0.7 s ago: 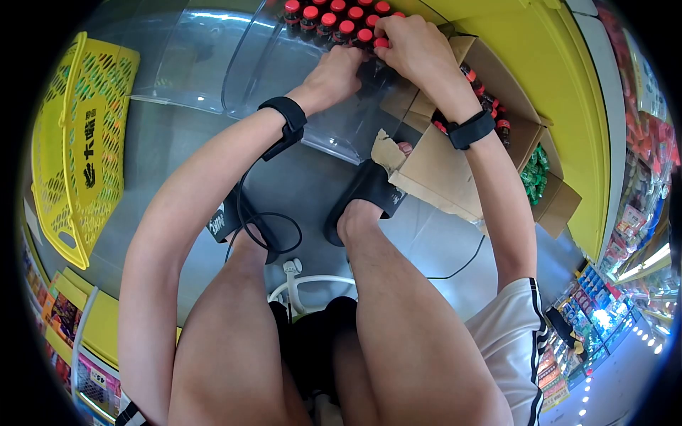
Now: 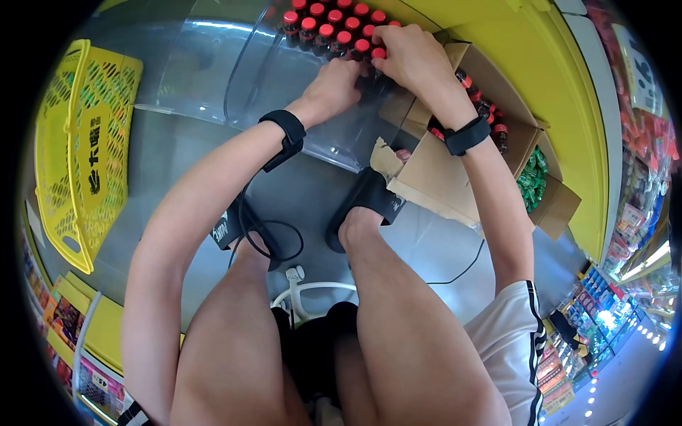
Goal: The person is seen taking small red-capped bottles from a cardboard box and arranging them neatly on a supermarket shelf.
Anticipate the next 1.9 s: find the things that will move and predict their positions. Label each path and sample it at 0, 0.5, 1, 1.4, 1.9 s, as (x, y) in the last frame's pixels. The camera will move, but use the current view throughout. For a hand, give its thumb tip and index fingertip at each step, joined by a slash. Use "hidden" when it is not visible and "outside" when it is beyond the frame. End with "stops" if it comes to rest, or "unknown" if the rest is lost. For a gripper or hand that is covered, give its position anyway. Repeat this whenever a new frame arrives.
left hand: (351, 84)/(364, 71) (353, 87)/(363, 73) (381, 81)/(383, 72) (449, 75)/(443, 67) (474, 105)/(482, 107)
right hand: (379, 57)/(378, 37) (378, 56)/(376, 33) (400, 57)/(399, 41) (474, 83)/(481, 72) (482, 126)/(484, 116)

